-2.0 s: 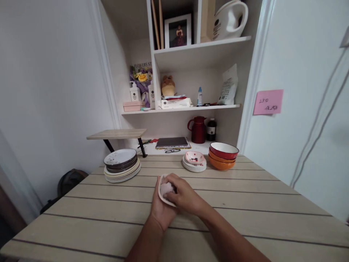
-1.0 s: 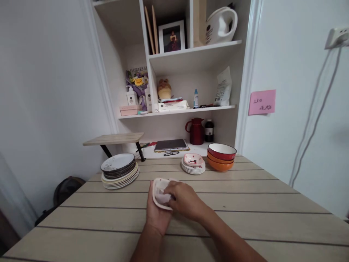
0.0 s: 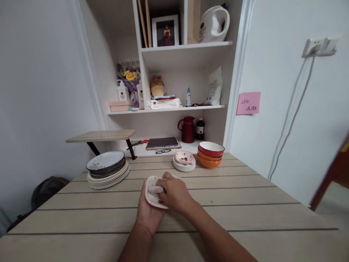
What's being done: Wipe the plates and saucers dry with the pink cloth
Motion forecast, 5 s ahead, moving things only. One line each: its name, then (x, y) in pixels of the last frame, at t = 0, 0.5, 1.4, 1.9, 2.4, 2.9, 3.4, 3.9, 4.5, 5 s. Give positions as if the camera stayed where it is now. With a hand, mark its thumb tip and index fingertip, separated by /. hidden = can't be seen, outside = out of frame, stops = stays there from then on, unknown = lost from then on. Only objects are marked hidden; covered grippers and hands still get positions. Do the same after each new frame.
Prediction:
pink cloth: (155, 189) (159, 190) (158, 195) (163, 192) (154, 193) (158, 196) (164, 192) (151, 193) (164, 200) (158, 193)
small square saucer with red pattern: (156, 192) (159, 195) (156, 196) (162, 196) (155, 195) (155, 195) (164, 197) (153, 194) (165, 200) (161, 197)
left hand: (151, 181)/(159, 179) (152, 181)/(161, 180) (151, 183)/(160, 183) (155, 181)/(166, 179) (152, 181)/(160, 181) (150, 180)/(158, 182) (157, 181)/(167, 182) (148, 182)/(155, 182) (159, 182)/(168, 187) (154, 180)/(165, 183)
right hand: (162, 194)/(156, 191) (163, 187)/(158, 187) (161, 202)/(157, 203) (169, 191)/(168, 186) (157, 196)/(153, 194) (162, 195)/(162, 198) (169, 188)/(168, 185) (157, 190)/(152, 190) (160, 195)/(163, 204) (152, 188)/(154, 189)

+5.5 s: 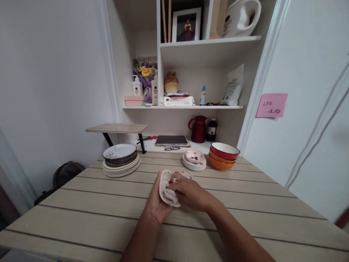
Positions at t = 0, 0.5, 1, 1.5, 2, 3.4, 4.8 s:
pink cloth: (170, 191) (168, 182) (177, 173) (171, 180) (170, 185) (167, 183) (188, 171)
small square saucer with red pattern: (169, 188) (170, 190) (174, 190) (173, 194) (171, 193) (171, 197) (166, 186)
left hand: (166, 173)/(176, 175) (166, 175)/(174, 176) (169, 175)/(177, 180) (169, 176)/(178, 176) (168, 177)/(176, 178) (171, 180)/(179, 182) (160, 178)/(165, 177)
right hand: (177, 197)/(172, 200) (175, 186)/(176, 185) (170, 176)/(170, 181) (169, 188)/(167, 189) (173, 194)/(175, 196) (170, 191)/(169, 194) (188, 172)/(187, 173)

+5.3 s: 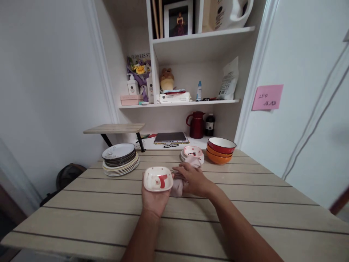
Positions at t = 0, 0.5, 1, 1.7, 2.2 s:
pink cloth: (178, 186) (172, 181) stops
small square saucer with red pattern: (158, 179) (155, 176) (160, 172) (187, 147) (191, 148)
left hand: (148, 173)/(156, 168) (144, 173)/(155, 166) (152, 170)/(160, 165) (168, 179)/(167, 176) (168, 179)/(168, 177)
right hand: (183, 187)/(175, 169) (166, 188)/(162, 180) (169, 175)/(168, 179) (193, 149)/(194, 155) (196, 152)/(196, 153)

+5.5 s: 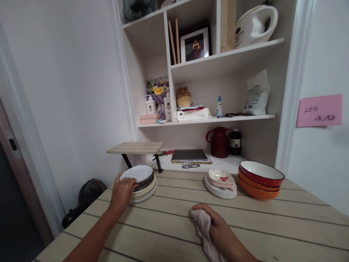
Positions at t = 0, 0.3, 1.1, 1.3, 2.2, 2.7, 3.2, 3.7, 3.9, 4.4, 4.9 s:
pink cloth: (204, 229) (203, 230) (235, 210) (238, 215) (228, 217) (223, 219) (222, 227) (214, 198) (219, 196) (203, 215) (206, 237)
white floral plate with dark rim: (137, 174) (139, 174) (200, 217) (218, 239) (209, 210) (210, 229) (209, 229) (199, 223) (197, 223) (199, 228) (204, 232)
left hand: (137, 183)/(138, 185) (138, 182)/(139, 182) (186, 232)/(193, 235) (203, 254)/(210, 257) (181, 196)/(186, 187) (202, 225)/(199, 213) (202, 223)/(201, 214) (194, 225)/(190, 215) (191, 226)/(186, 214) (196, 231)/(191, 213) (195, 219)/(196, 213)
right hand: (203, 224)/(194, 212) (201, 224)/(193, 214) (228, 194)/(227, 185) (228, 194)/(227, 189) (215, 200)/(213, 195) (220, 211)/(214, 196) (222, 239)/(207, 200) (224, 208)/(216, 184) (231, 206)/(221, 191) (211, 229)/(197, 211) (205, 227)/(193, 221)

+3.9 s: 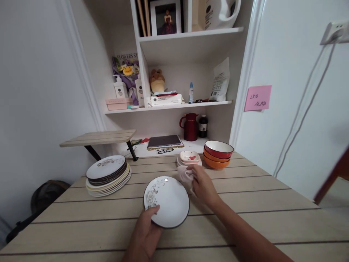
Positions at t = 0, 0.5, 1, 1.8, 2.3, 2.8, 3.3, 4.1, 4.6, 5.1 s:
pink cloth: (186, 175) (172, 193) (174, 212) (184, 202) (182, 204) (190, 200) (182, 188) (184, 191) (174, 192) (176, 207)
white floral plate with dark rim: (166, 202) (168, 206) (172, 209) (177, 208) (180, 200) (185, 199) (180, 195) (175, 189) (182, 195) (184, 196)
left hand: (162, 206)/(158, 196) (165, 209)/(162, 194) (165, 199)/(167, 193) (162, 196)/(171, 194) (170, 184)/(177, 187) (174, 191)/(176, 184) (169, 185)/(172, 178) (164, 182)/(167, 176) (167, 181)/(175, 179) (161, 180)/(175, 179)
right hand: (195, 181)/(188, 170) (179, 203)/(168, 191) (174, 203)/(164, 201) (181, 193)/(177, 192) (178, 193)/(177, 191) (187, 192)/(184, 189) (181, 180)/(177, 178) (184, 182)/(181, 179) (176, 182)/(174, 179) (170, 195)/(168, 194)

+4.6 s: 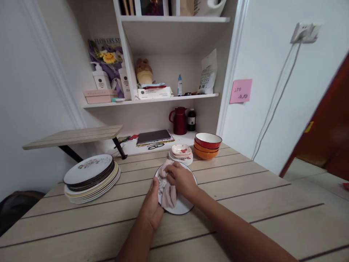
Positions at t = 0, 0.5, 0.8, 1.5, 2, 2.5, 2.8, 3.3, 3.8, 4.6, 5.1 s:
pink cloth: (168, 187) (170, 202) (187, 215) (190, 197) (174, 187) (170, 195) (178, 186) (191, 223) (163, 173) (173, 182) (170, 186)
left hand: (160, 177)/(167, 174) (153, 177)/(168, 174) (152, 178)/(171, 178) (156, 178)/(165, 174) (158, 177)/(165, 172) (160, 177)/(166, 173) (163, 178)/(165, 173) (158, 179)/(162, 176) stops
right hand: (169, 177)/(167, 174) (164, 191)/(162, 190) (175, 213)/(172, 213) (187, 185)/(184, 182) (174, 174)/(174, 172) (167, 179)/(167, 176) (179, 170)/(181, 167) (180, 210)/(179, 204) (175, 179)/(173, 181) (180, 190)/(171, 178) (174, 192)/(173, 183)

